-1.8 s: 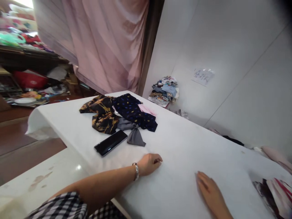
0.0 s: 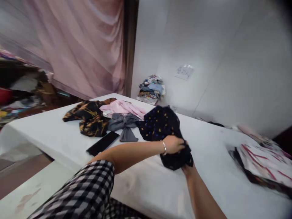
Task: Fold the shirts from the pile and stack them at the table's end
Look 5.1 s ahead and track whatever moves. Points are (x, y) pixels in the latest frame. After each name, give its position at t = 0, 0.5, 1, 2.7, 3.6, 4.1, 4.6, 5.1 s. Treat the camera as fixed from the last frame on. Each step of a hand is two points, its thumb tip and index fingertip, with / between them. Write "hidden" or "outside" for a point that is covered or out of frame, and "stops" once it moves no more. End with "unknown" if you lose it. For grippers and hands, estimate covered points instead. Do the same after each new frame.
navy shirt with blue and yellow dots: (163, 131) (169, 142) (177, 141) (153, 140) (159, 154) (150, 155) (147, 154) (153, 124)
left hand: (184, 144)/(183, 146) (162, 140)/(158, 136) (156, 120)/(159, 123) (161, 154)/(163, 149) (160, 130)/(161, 131) (139, 133)/(143, 128) (133, 146)/(139, 142) (135, 96)/(138, 92)
right hand: (181, 149)/(182, 140) (183, 145)/(180, 140) (195, 145)/(195, 140) (179, 146)/(177, 142) (179, 142)/(177, 140) (168, 140)/(169, 130) (159, 124)/(158, 124) (184, 118)/(185, 117)

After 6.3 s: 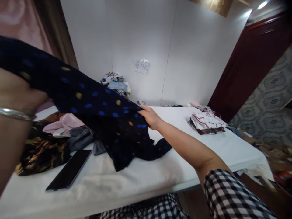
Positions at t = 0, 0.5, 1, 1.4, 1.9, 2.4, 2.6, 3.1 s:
navy shirt with blue and yellow dots: (107, 113) (127, 88) (157, 131) (149, 126) (147, 128) (150, 134) (148, 134) (145, 132)
right hand: (135, 112)/(133, 110) (162, 72)/(153, 69) (188, 130)/(188, 131) (180, 149)/(177, 142) (169, 148)/(166, 149) (201, 145)/(200, 142) (199, 144)/(198, 141) (190, 141)/(190, 139)

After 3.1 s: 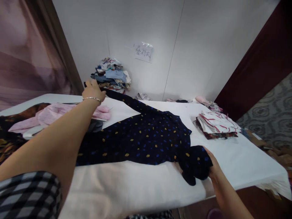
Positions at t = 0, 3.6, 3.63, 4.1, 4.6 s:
navy shirt with blue and yellow dots: (139, 139) (151, 140) (150, 141) (145, 144) (143, 141)
left hand: (109, 90)/(100, 86) (99, 156)/(92, 164) (99, 156)/(92, 164) (109, 152)/(108, 142) (106, 119)/(103, 121)
right hand: (197, 153)/(196, 149) (211, 137)/(208, 134) (213, 139)/(209, 135) (167, 148)/(163, 144) (157, 157)/(154, 149)

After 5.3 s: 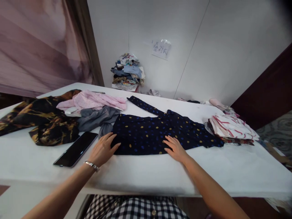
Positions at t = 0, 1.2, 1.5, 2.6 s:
left hand: (119, 142)/(116, 135) (120, 145)/(122, 141) (122, 145)/(124, 144) (125, 151)/(125, 147)
right hand: (166, 148)/(163, 141) (158, 139)/(155, 133) (159, 138)/(158, 133) (171, 141)/(166, 141)

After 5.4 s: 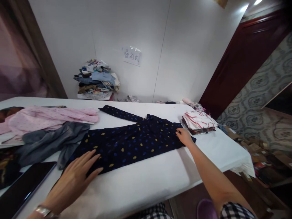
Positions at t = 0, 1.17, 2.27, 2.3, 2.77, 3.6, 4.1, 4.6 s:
right hand: (177, 132)/(176, 130) (162, 117)/(165, 119) (182, 148)/(181, 142) (182, 148)/(182, 143) (182, 149)/(181, 143) (180, 156)/(178, 145) stops

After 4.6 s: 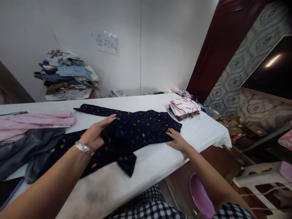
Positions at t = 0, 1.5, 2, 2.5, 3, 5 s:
navy shirt with blue and yellow dots: (121, 134) (114, 139) (115, 138) (111, 138) (111, 138) (119, 137)
left hand: (113, 122)/(116, 114) (76, 122)/(79, 120) (73, 125)/(78, 114) (72, 117)/(72, 103) (63, 115)/(65, 101) unknown
right hand: (168, 143)/(166, 132) (170, 117)/(167, 116) (167, 119)/(165, 118) (153, 132)/(149, 133) (150, 129)/(148, 122) (170, 128)/(169, 125)

